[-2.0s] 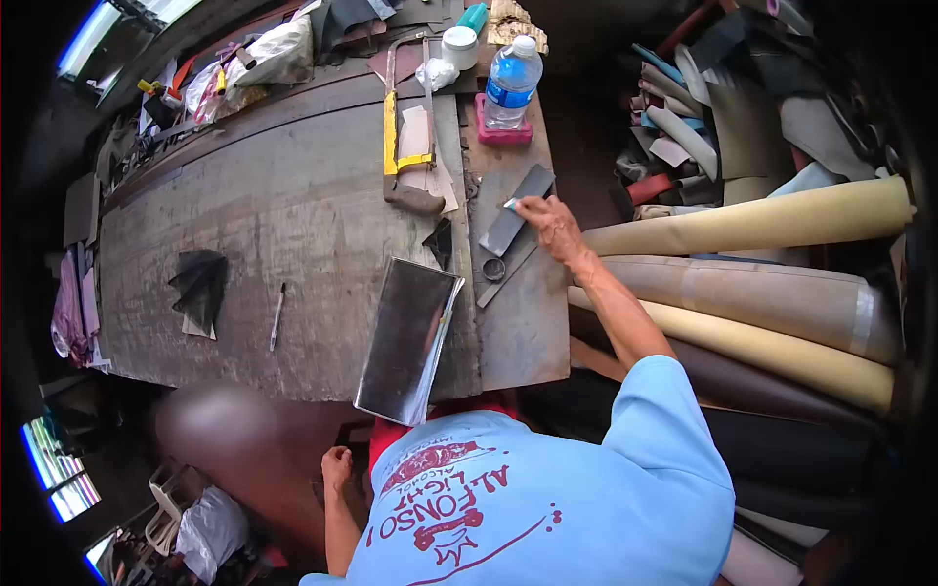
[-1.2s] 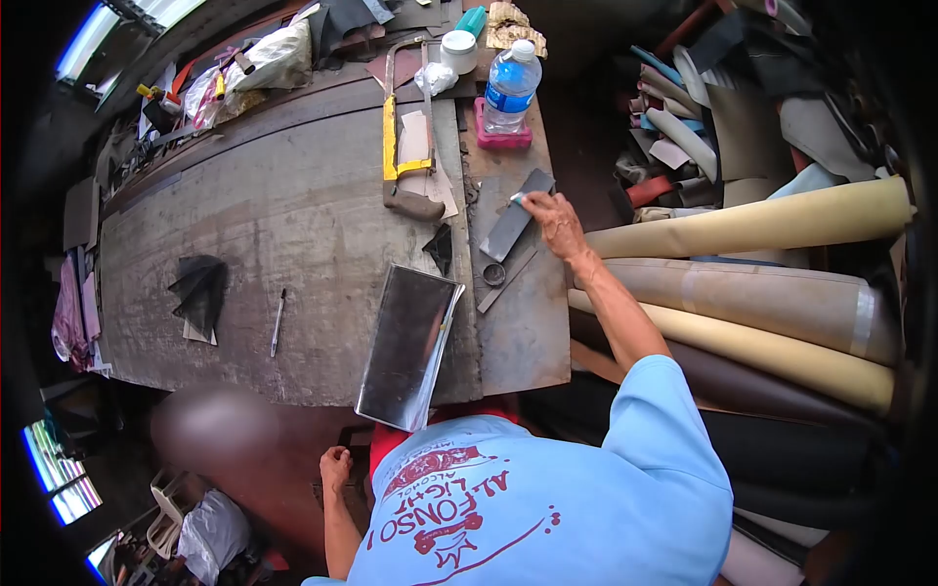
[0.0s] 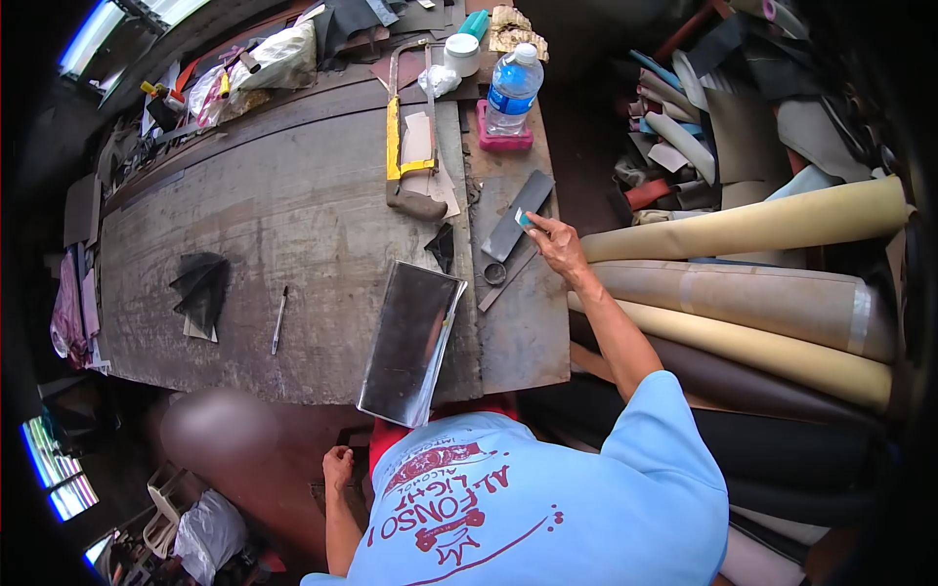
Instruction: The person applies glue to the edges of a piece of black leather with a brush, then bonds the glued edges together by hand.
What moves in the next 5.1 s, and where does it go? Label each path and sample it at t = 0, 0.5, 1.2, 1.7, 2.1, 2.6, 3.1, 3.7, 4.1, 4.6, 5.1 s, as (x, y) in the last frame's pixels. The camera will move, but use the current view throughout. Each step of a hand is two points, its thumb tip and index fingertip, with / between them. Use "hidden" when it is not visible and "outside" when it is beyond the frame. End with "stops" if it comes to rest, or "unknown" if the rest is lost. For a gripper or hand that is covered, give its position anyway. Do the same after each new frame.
flat brown knife with teal band: (532, 224) (541, 199) (539, 195) (421, 352) (326, 373) (332, 344) (321, 374) (172, 329) (139, 283) (172, 262) (175, 263)
left hand: (348, 450)/(348, 450) (349, 455)/(349, 454) (351, 465)/(350, 464) (258, 422)/(258, 420) (195, 399)/(198, 397) (174, 282)/(174, 273) (151, 281)/(154, 277) (158, 274)/(164, 274) (165, 261)/(170, 263) stops
right hand: (532, 232)/(527, 213) (540, 206)/(537, 190) (552, 211)/(532, 192) (422, 377)/(425, 325) (326, 385)/(328, 366) (330, 366)/(329, 345) (319, 395)/(317, 373) (171, 334)/(174, 320) (136, 303)/(142, 269) (164, 273)/(179, 251) (167, 269)/(185, 250)

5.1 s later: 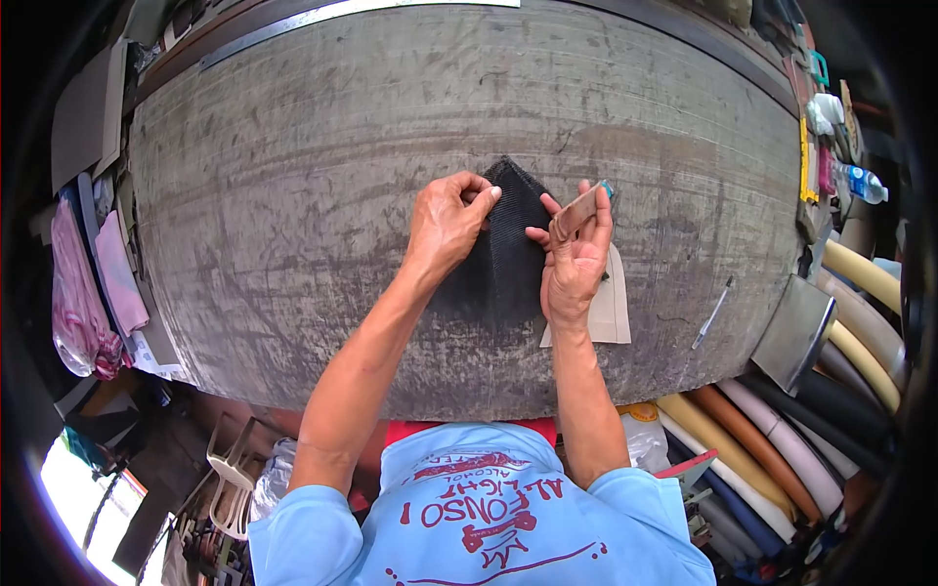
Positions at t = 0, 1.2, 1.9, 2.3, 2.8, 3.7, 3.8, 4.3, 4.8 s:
flat brown knife with teal band: (579, 212) (613, 308) (637, 296) (606, 283) (555, 261) (542, 265) (543, 267) (538, 253) (556, 257)
black stitched mesh piece: (503, 249) (520, 330) (490, 353) (492, 322) (486, 290) stops
left hand: (498, 189)/(489, 197) (510, 252)/(513, 256) (503, 271)/(511, 288) (519, 278)/(518, 269) (486, 264)/(486, 258) (498, 256)/(491, 260) (502, 257)/(493, 261) (500, 253)/(495, 263) (513, 261)/(504, 271)
right hand: (557, 224)/(600, 186) (650, 349)/(616, 258) (604, 287)/(621, 281) (602, 293)/(595, 277) (521, 264)/(517, 262) (509, 256)/(504, 258) (510, 255)/(504, 259) (508, 257)/(509, 266) (537, 252)/(528, 262)

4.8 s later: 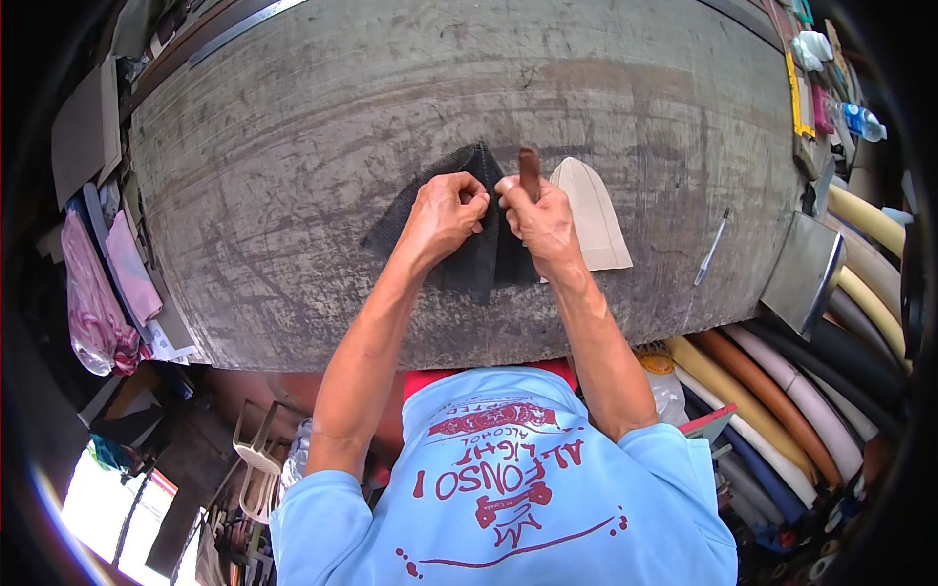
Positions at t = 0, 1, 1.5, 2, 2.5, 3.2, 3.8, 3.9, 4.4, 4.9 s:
flat brown knife with teal band: (529, 183) (523, 228) (521, 234) (520, 232) (523, 230) (517, 227) (517, 227) (526, 228) (510, 194) (528, 189)
right hand: (509, 180)/(502, 192) (524, 239)/(526, 213) (511, 242)/(518, 218) (514, 242)/(519, 219) (518, 240)/(521, 213) (514, 242)/(516, 217) (511, 238)/(512, 214) (526, 241)/(523, 216) (495, 198)/(500, 199) (499, 191)/(498, 198)

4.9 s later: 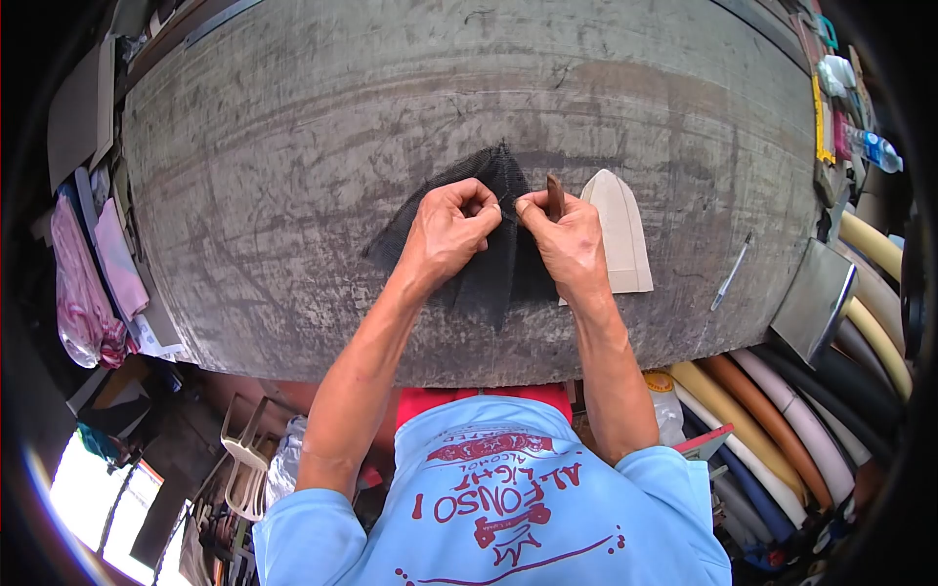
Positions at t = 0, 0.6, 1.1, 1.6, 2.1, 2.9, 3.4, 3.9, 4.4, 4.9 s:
flat brown knife with teal band: (554, 202) (547, 215) (642, 232) (554, 264) (543, 259) (545, 255) (542, 255) (554, 258) stops
black stitched mesh piece: (487, 243) (498, 248) (495, 250) (491, 259) (489, 260) (491, 258) (491, 257) (498, 260) stops
left hand: (498, 209)/(494, 216) (504, 203)/(494, 200) (511, 206)/(503, 206) (513, 212)/(498, 213) (511, 212)/(496, 214) (512, 209)/(501, 211) (511, 209)/(500, 211) (520, 203)/(508, 206) stops
right hand: (521, 202)/(519, 209) (527, 208)/(529, 216) (668, 220)/(630, 203) (542, 264)/(548, 225) (530, 251)/(533, 218) (533, 249)/(541, 217) (529, 237)/(540, 206) (537, 243)/(544, 214) stops

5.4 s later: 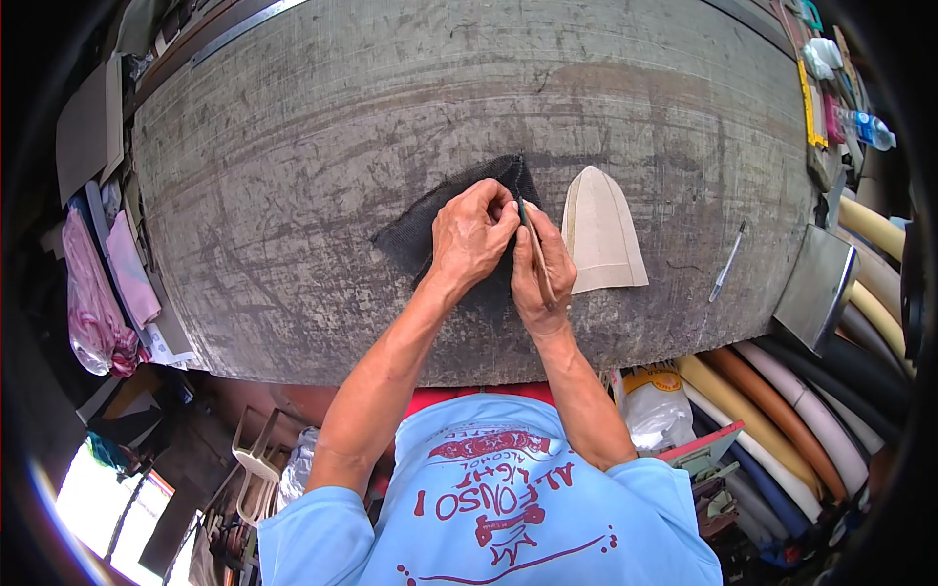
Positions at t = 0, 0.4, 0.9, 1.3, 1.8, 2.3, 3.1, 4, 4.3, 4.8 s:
flat brown knife with teal band: (536, 252) (539, 253) (535, 250) (534, 246) (541, 251) (549, 244) (548, 234) (544, 230) (545, 225) (548, 221)
left hand: (512, 203)/(500, 207) (511, 202)/(500, 206) (510, 202)/(500, 206) (510, 202)/(499, 206) (515, 204)/(507, 202) (506, 202)/(497, 208) (515, 196)/(505, 193) (503, 189)/(497, 195) (511, 188)/(503, 186) (512, 178)/(506, 176)
right hand: (521, 232)/(528, 207) (525, 234)/(533, 211) (521, 230)/(528, 206) (517, 227)/(524, 202) (526, 231)/(531, 204) (532, 229)/(539, 206) (527, 220)/(530, 196) (525, 210)/(530, 185) (527, 208)/(532, 185) (529, 203)/(533, 180)

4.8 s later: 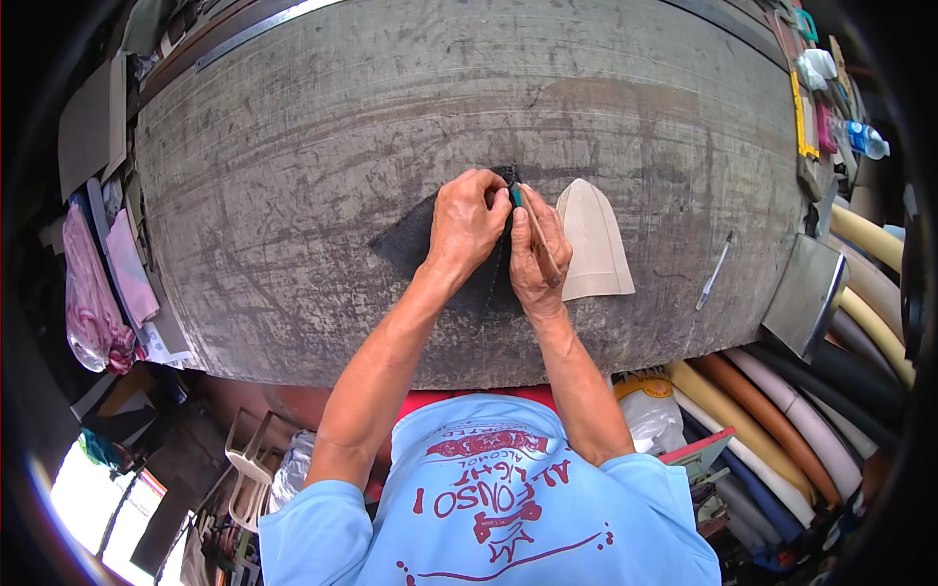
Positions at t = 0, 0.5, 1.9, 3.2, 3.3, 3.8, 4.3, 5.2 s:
flat brown knife with teal band: (536, 231) (540, 230) (534, 218) (505, 230) (555, 233) (499, 219) (501, 219) (505, 228)
black stitched mesh piece: (485, 256) (485, 255) (488, 249) (457, 256) (460, 259) (466, 264) (470, 260) (474, 260)
left hand: (503, 190)/(497, 188) (488, 186)/(484, 186) (490, 216)/(487, 186) (445, 209)/(436, 203) (449, 207)/(442, 202) (461, 214)/(451, 213) (465, 213)/(454, 215) (468, 205)/(458, 206)
right hand: (518, 214)/(523, 192) (520, 213)/(525, 191) (532, 220)/(531, 205) (481, 215)/(480, 214) (537, 204)/(515, 197) (481, 216)/(477, 188) (482, 219)/(478, 190) (484, 219)/(482, 194)

